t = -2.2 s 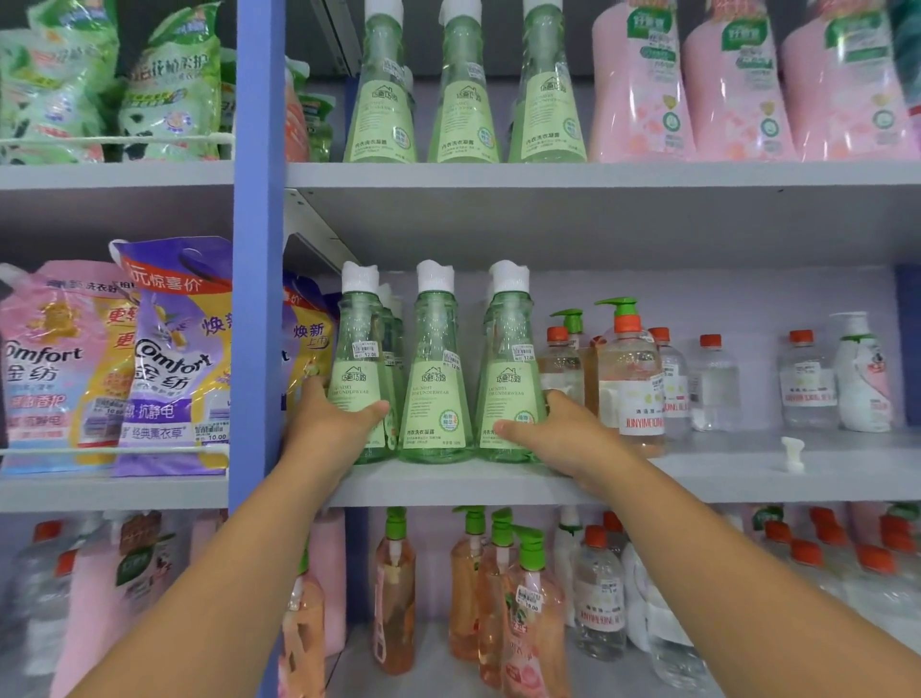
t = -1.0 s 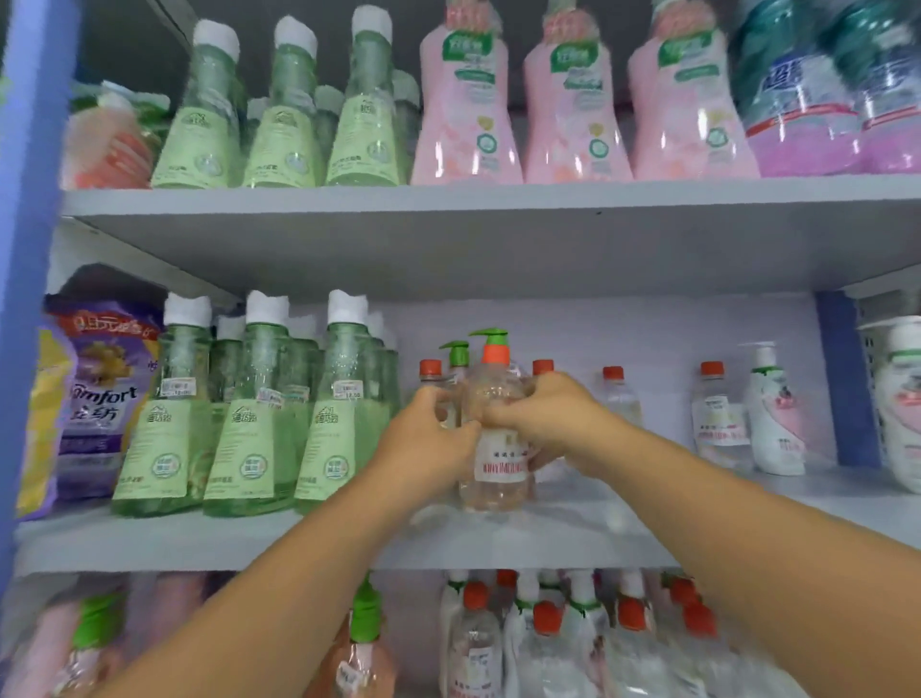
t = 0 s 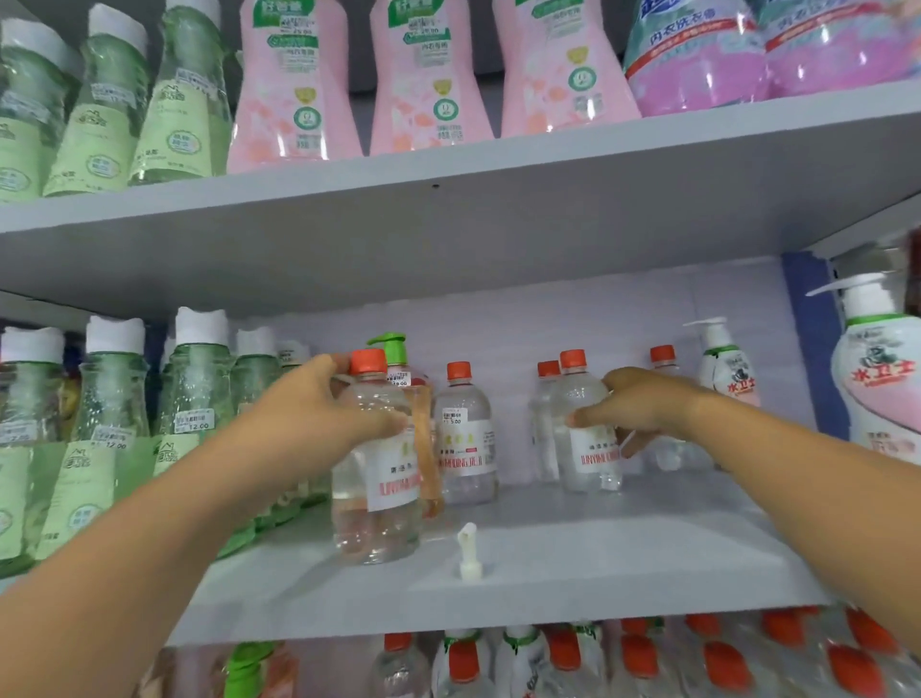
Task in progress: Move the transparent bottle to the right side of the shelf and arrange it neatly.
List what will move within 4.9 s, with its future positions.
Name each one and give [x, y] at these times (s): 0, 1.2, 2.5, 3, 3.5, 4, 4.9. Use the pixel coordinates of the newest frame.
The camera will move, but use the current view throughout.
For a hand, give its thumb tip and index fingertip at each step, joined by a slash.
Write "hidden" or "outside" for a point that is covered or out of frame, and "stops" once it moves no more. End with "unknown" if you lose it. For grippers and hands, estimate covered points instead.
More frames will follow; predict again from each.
clear bottle with red cap: [374, 461] [543, 431] [543, 431] [543, 431] [543, 432] [503, 439] [444, 443]
clear bottle with red cap: [332, 420] [332, 420] [418, 446] stops
clear bottle with red cap: [547, 425] [547, 425] [547, 425] [547, 425] [547, 425] [547, 425] [517, 434]
clear bottle with red cap: [584, 425] [619, 421] [614, 423] stops
pink bottle with green pump: [417, 439] [340, 451] [342, 438] stops
left hand: [417, 415]/[378, 365] [373, 409]/[322, 352] [438, 419]/[419, 377] [450, 347]/[450, 346] [485, 397]/[463, 382] [463, 368]/[467, 360] [447, 410]/[445, 388]
right hand: [567, 423]/[589, 417] [599, 416]/[622, 416] [593, 417]/[613, 417] [598, 372]/[629, 360] [517, 371]/[525, 370] [472, 375]/[504, 381] [508, 378]/[515, 380]

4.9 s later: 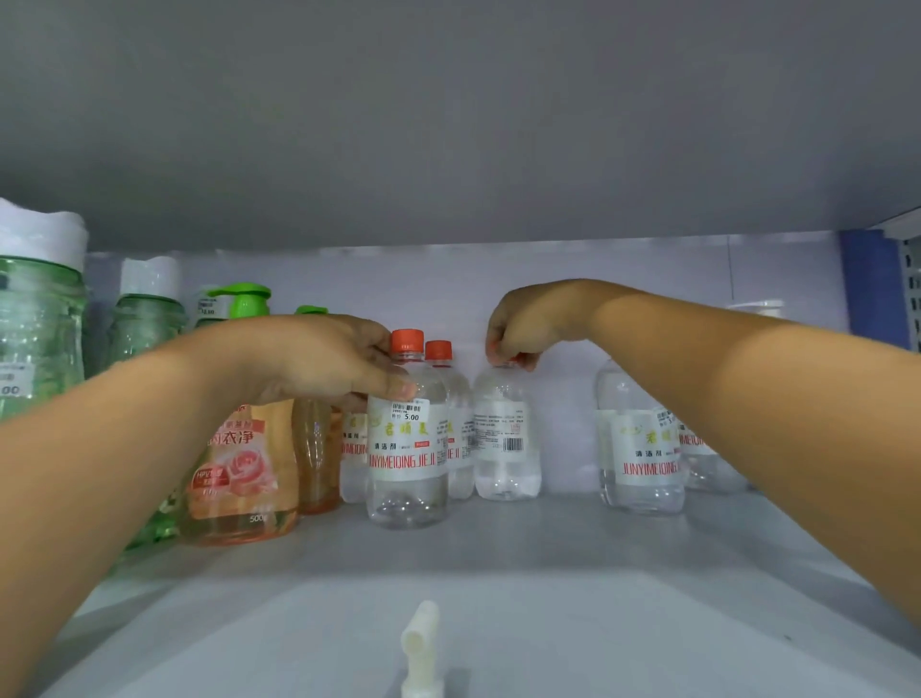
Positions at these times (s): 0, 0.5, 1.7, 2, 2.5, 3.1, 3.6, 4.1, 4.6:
clear bottle with red cap: [407, 435] [416, 435] [494, 435] [524, 436] [530, 433] [575, 433] [626, 430] [694, 426] [702, 419]
clear bottle with red cap: [640, 436] [640, 436] [641, 423] [614, 424] [578, 421] [568, 428] [560, 433] stops
clear bottle with red cap: [708, 449] [708, 449] [708, 449] [708, 449] [708, 449] [717, 412] [667, 422] [631, 426] [631, 426]
left hand: [415, 391]/[415, 362] [422, 397]/[423, 364] [521, 397]/[509, 317] [547, 397]/[545, 332] [548, 390]/[539, 309] [591, 396]/[588, 325] [648, 396]/[632, 336] [724, 399]/[698, 342] [737, 392]/[701, 331]
right hand: [498, 356]/[506, 361] [499, 352]/[496, 358] [617, 380]/[619, 348] [586, 379]/[600, 356] [547, 382]/[564, 366] [666, 344]/[685, 345] [617, 336]/[632, 341] [751, 347]/[759, 318] [761, 313]/[772, 272]

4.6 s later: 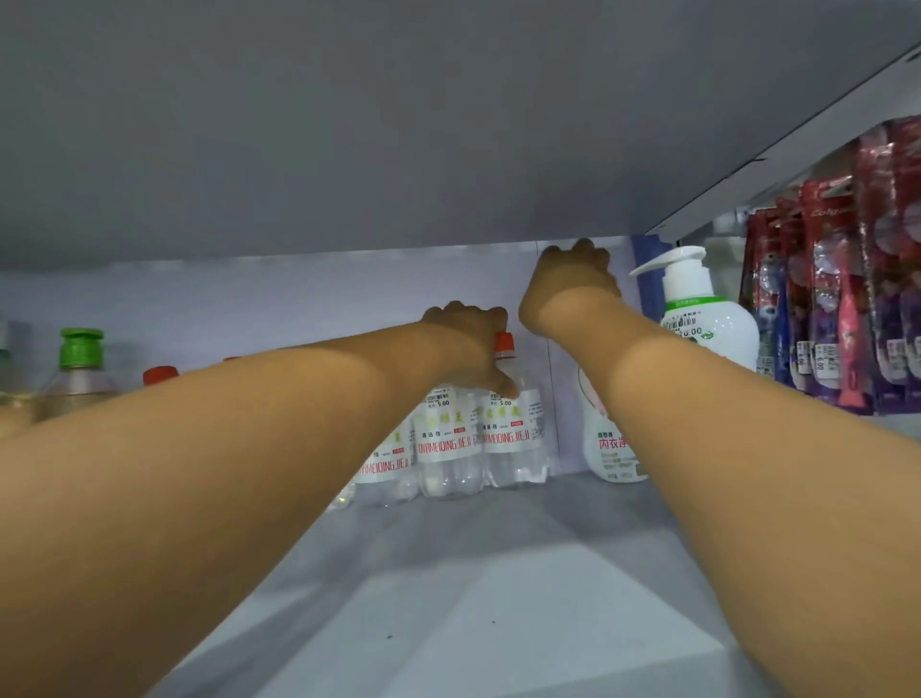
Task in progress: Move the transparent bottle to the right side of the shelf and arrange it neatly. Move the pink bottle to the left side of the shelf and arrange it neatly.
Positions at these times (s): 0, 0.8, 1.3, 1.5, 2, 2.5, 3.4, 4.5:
clear bottle with red cap: [512, 417] [510, 416] [509, 416] [506, 418] [494, 425] stops
clear bottle with red cap: [242, 464] [242, 464] [242, 464] [242, 464] [242, 464] [242, 464] [240, 447] [231, 439]
clear bottle with red cap: [386, 453] [386, 453] [386, 453] [386, 453] [385, 427] [386, 428] [360, 437] [360, 437]
pink bottle with green pump: [79, 389] [79, 389] [79, 389] [79, 389] [79, 389] [79, 389] [79, 389] outside
left hand: [523, 391]/[504, 334] [453, 392]/[444, 353] [454, 396]/[442, 356] [454, 380]/[439, 340] [275, 390]/[269, 351] [314, 411]/[296, 380] [261, 403]/[226, 395] outside
right hand: [547, 315]/[562, 276] [487, 381]/[512, 364] [483, 385]/[509, 369] [476, 387]/[504, 367] [347, 363]/[364, 326] [354, 380]/[378, 362] [276, 394]/[311, 377] [57, 385]/[44, 385]

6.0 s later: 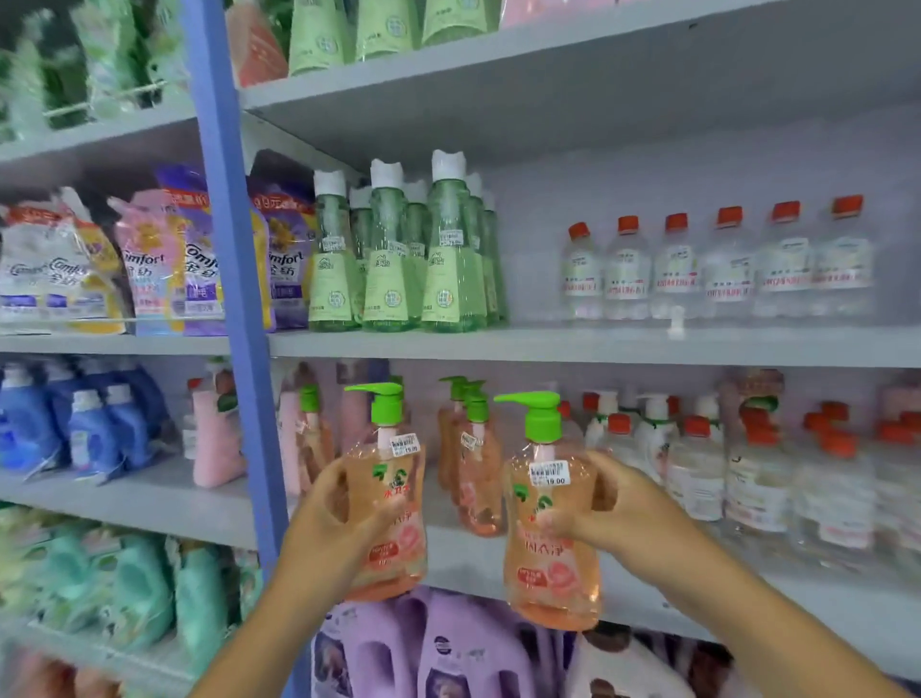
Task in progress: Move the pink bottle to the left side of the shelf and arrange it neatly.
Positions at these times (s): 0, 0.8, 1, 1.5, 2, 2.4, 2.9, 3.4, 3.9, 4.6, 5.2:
pink bottle with green pump: [383, 507] [516, 503] [537, 494] stops
pink bottle with green pump: [551, 525] [596, 486] stops
pink bottle with green pump: [315, 446] [315, 446] [315, 446] [315, 446] [317, 435] [363, 433] [363, 435] [366, 437] [365, 426] [403, 421] [402, 405]
pink bottle with green pump: hidden [387, 432] [387, 432] [387, 432] [396, 431] [434, 426] [429, 430] [428, 425] [429, 424] hidden hidden
left hand: [408, 499]/[385, 467] [520, 519]/[506, 480] [546, 514]/[516, 478] [365, 468]/[331, 447] [345, 461]/[315, 451] [386, 469]/[375, 463] [384, 469]/[371, 455] [378, 471]/[377, 452] [381, 463]/[372, 464] [426, 451]/[423, 445] [469, 449]/[472, 432]
right hand: [537, 528]/[539, 469] [588, 482]/[617, 443] [595, 470]/[633, 443] [395, 478]/[410, 449] [385, 448]/[398, 437] [421, 441]/[442, 429] [416, 452]/[441, 442] [409, 447]/[450, 428] [425, 434]/[452, 448] [438, 501]/[441, 474] [457, 479]/[497, 456]

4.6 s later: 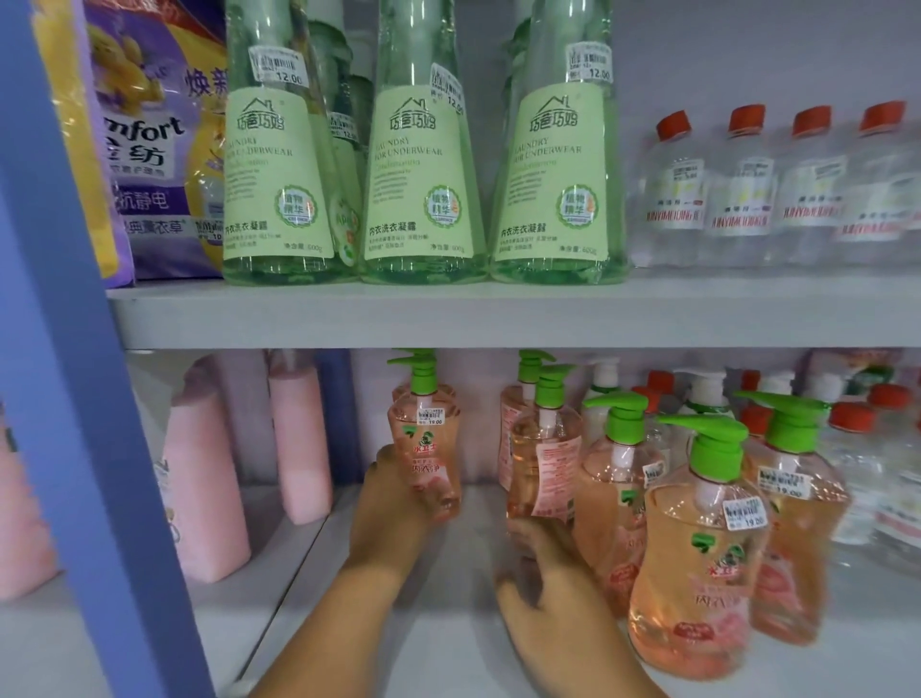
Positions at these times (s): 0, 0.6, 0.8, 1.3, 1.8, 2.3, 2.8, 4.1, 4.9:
pink bottle with green pump: [701, 561] [701, 561] [701, 561] [701, 561] [701, 561] [701, 561] [701, 561] [649, 581] [412, 527]
pink bottle with green pump: [424, 446] [430, 422] [430, 422] [430, 422] [430, 422] [430, 422] [430, 422] [430, 422] hidden
pink bottle with green pump: [518, 425] [518, 425] [518, 425] [523, 433] [502, 429] [494, 425] [487, 426] [476, 415] [476, 415]
pink bottle with green pump: [545, 458] [548, 470] [539, 467] [409, 490] [408, 473] [414, 471] [410, 474] [404, 455] [404, 455]
pink bottle with green pump: [616, 501] [616, 501] [616, 501] [616, 501] [616, 501] [616, 501] [616, 501] [553, 503] [501, 457]
left hand: [445, 481]/[431, 468] [525, 475]/[529, 449] [514, 488]/[521, 468] [449, 516]/[406, 465] [447, 502]/[401, 466] [447, 509]/[413, 466] [436, 495]/[431, 480] [553, 504]/[536, 451] [434, 539]/[403, 482]
right hand: [495, 576]/[491, 527] [514, 528]/[559, 478] [500, 499]/[533, 465] [511, 473]/[513, 446] [477, 460]/[530, 431] [476, 469]/[526, 440] [482, 480]/[518, 439] [620, 661]/[645, 535] [470, 490]/[521, 457]

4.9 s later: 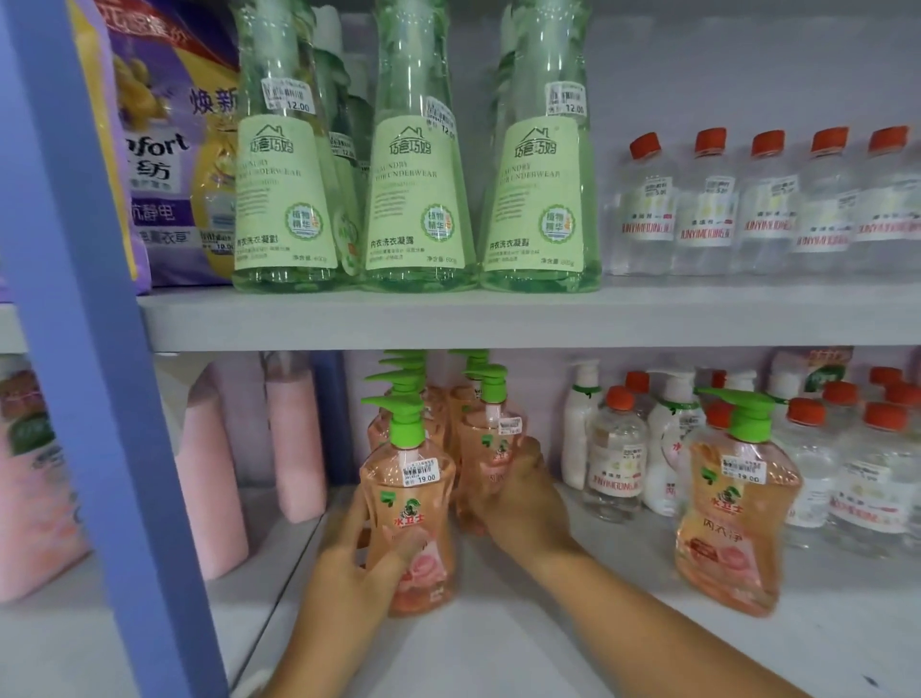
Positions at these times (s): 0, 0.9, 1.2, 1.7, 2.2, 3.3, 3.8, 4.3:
pink bottle with green pump: [407, 518] [403, 501] [401, 500] [402, 498] [403, 498] [404, 496] [404, 497] [436, 515]
pink bottle with green pump: [737, 512] [737, 512] [732, 507] [482, 474] [481, 468] [478, 467] [477, 470] [527, 492]
left hand: [428, 529]/[399, 476] [418, 535]/[392, 476] [429, 535]/[392, 486] [428, 539]/[394, 498] [367, 486]/[379, 475] [424, 532]/[385, 488] [419, 543]/[395, 504] [505, 562]/[432, 537]
right hand: [461, 485]/[508, 454] [507, 465]/[551, 426] [700, 514]/[731, 498] [479, 495]/[494, 457] [479, 470]/[493, 445] [475, 504]/[490, 484] [477, 507]/[494, 479] [612, 550]/[626, 512]

